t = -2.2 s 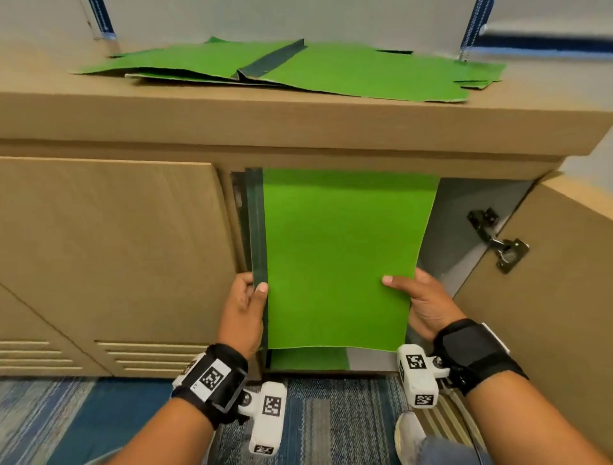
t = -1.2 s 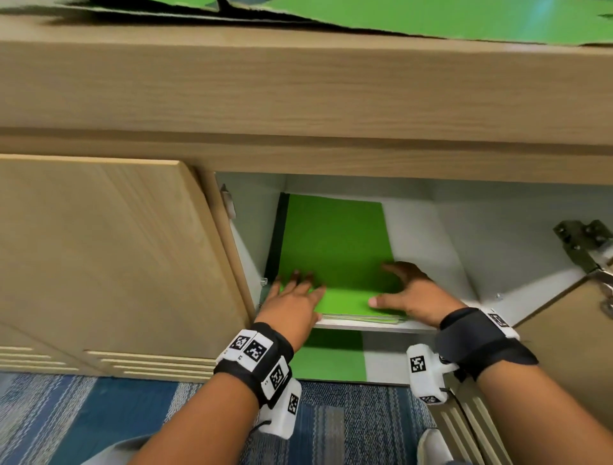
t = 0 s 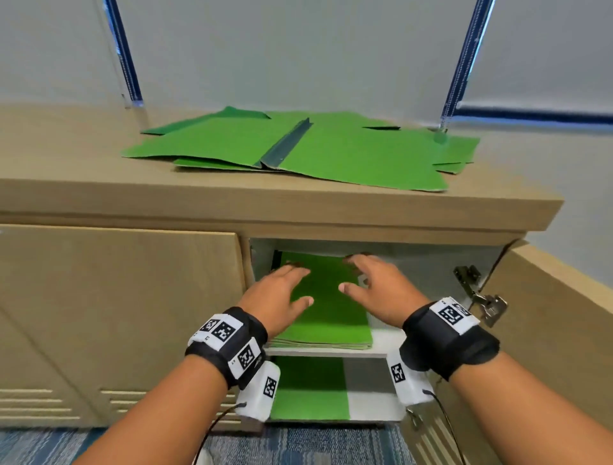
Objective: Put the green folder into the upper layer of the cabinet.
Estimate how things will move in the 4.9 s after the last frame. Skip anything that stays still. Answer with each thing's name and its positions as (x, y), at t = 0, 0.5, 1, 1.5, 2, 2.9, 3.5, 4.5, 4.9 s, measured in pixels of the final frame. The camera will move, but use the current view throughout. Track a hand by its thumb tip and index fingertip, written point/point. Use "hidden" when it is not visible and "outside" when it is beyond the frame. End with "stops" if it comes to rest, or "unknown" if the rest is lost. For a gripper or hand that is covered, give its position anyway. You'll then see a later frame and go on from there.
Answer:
light green folder with grey spine: (287, 149) (287, 149) (287, 161) (363, 95) (414, 10) (350, 230) (344, 320) (320, 298) (310, 288)
left hand: (313, 295)/(312, 265) (329, 193)/(304, 139) (264, 186)/(273, 170) (260, 65)/outside (284, 45)/outside (248, 267)/(258, 265) (271, 346)/(276, 343) (306, 353)/(310, 323) (284, 343)/(298, 313)
right hand: (339, 285)/(341, 262) (355, 182)/(353, 166) (444, 174)/(458, 187) (404, 178)/(417, 177) (454, 120)/(436, 106) (420, 264)/(411, 245) (391, 339)/(383, 321) (364, 321)/(369, 305) (349, 320)/(355, 300)

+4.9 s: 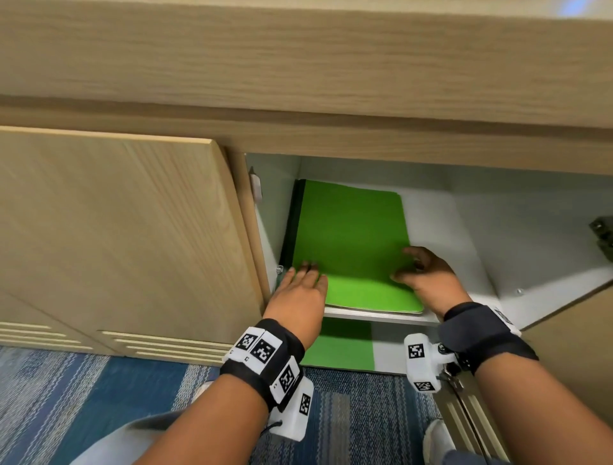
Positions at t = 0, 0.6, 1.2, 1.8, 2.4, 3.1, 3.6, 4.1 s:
left hand: (305, 303)/(325, 265) (324, 293)/(329, 267) (359, 215)/(365, 163) (534, 43)/outside unknown
right hand: (391, 275)/(400, 249) (387, 272)/(402, 247) (420, 215)/(409, 204) outside outside unknown

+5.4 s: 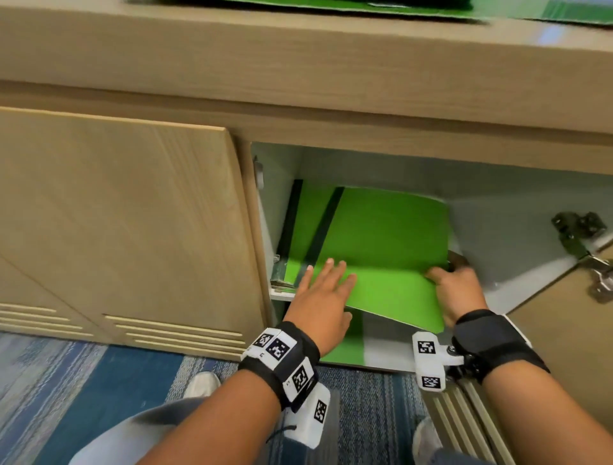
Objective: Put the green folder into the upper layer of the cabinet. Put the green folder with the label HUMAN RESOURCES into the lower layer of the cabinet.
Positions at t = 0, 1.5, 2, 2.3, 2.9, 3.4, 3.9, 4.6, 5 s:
light green folder with grey spine: (378, 251) (346, 231) stops
dark green folder labeled Human Resources: outside outside outside outside outside hidden hidden hidden (466, 126)
left hand: (347, 309)/(355, 267) (343, 240)/(348, 209) outside (441, 12)/outside (479, 17)/(397, 8) unknown
right hand: (423, 273)/(425, 255) (379, 225)/(373, 218) (508, 9)/outside (530, 19)/outside (566, 16)/(550, 20) outside unknown

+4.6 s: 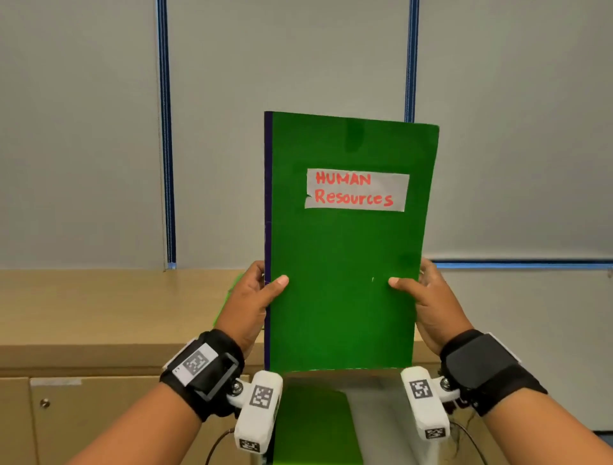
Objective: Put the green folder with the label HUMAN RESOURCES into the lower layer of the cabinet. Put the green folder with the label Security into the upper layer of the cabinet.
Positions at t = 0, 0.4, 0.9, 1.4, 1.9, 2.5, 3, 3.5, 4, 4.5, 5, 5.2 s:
dark green folder labeled Human Resources: (347, 242) (322, 373) outside outside outside outside outside outside outside stops
green folder labeled Security: (263, 317) (263, 317) (263, 317) (263, 317) (263, 317) (263, 317) (263, 317) (263, 317) (263, 317) (263, 317) (273, 307) (282, 315)
left hand: (282, 279)/(285, 267) (260, 416)/(271, 403) outside outside outside outside outside outside outside (300, 421)/(303, 425) (288, 332)/(279, 328) (293, 348)/(289, 338)
right hand: (390, 280)/(400, 256) (367, 421)/(360, 397) outside outside outside outside outside outside outside (305, 423)/(302, 406) (325, 367)/(324, 360) (327, 354)/(326, 368)

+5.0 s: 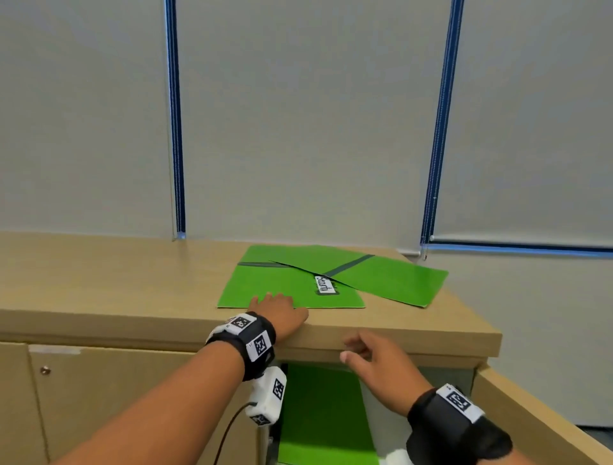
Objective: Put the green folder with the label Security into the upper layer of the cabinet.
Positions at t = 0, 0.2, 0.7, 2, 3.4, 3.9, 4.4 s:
green folder labeled Security: (285, 283) (295, 292) (308, 296) (357, 253) (336, 437) (328, 420) (321, 408)
left hand: (301, 311)/(291, 306) (306, 330)/(302, 318) (314, 259)/(300, 283) (277, 264)/(287, 250) (293, 448)/(292, 436) outside/(331, 448) (308, 464)/(320, 436)
right hand: (342, 354)/(341, 346) (345, 340)/(343, 354) (347, 285)/(336, 278) (419, 257)/(418, 239) (389, 445)/(386, 422) (380, 434)/(371, 414) (365, 425)/(361, 409)

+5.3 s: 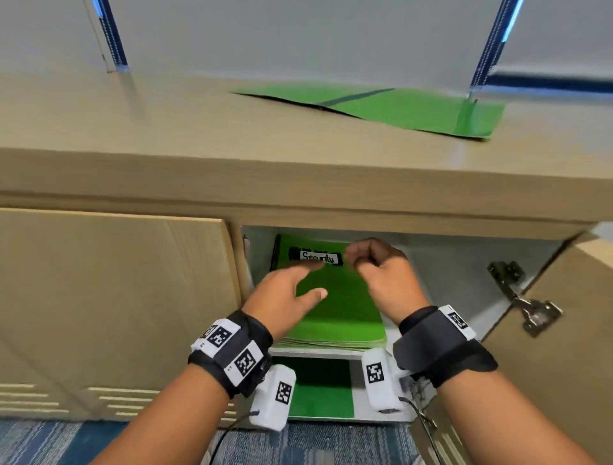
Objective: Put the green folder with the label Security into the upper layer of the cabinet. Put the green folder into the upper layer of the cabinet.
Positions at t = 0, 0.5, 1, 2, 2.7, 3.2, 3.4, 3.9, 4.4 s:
light green folder with grey spine: (369, 104) (369, 104) (369, 104) (387, 82) (373, 36) (342, 189) (336, 239) (342, 309) (347, 307)
left hand: (325, 288)/(322, 261) (391, 169)/(393, 166) (463, 162)/(457, 117) outside outside (240, 215)/(249, 193) (247, 281)/(255, 267) (275, 344)/(279, 334) (304, 385)/(288, 331)
right hand: (357, 263)/(346, 256) (430, 181)/(417, 179) (502, 161)/(493, 163) (498, 55)/(477, 11) outside (441, 246)/(430, 201) (415, 303)/(402, 266) (399, 362)/(389, 330) (386, 328)/(390, 307)

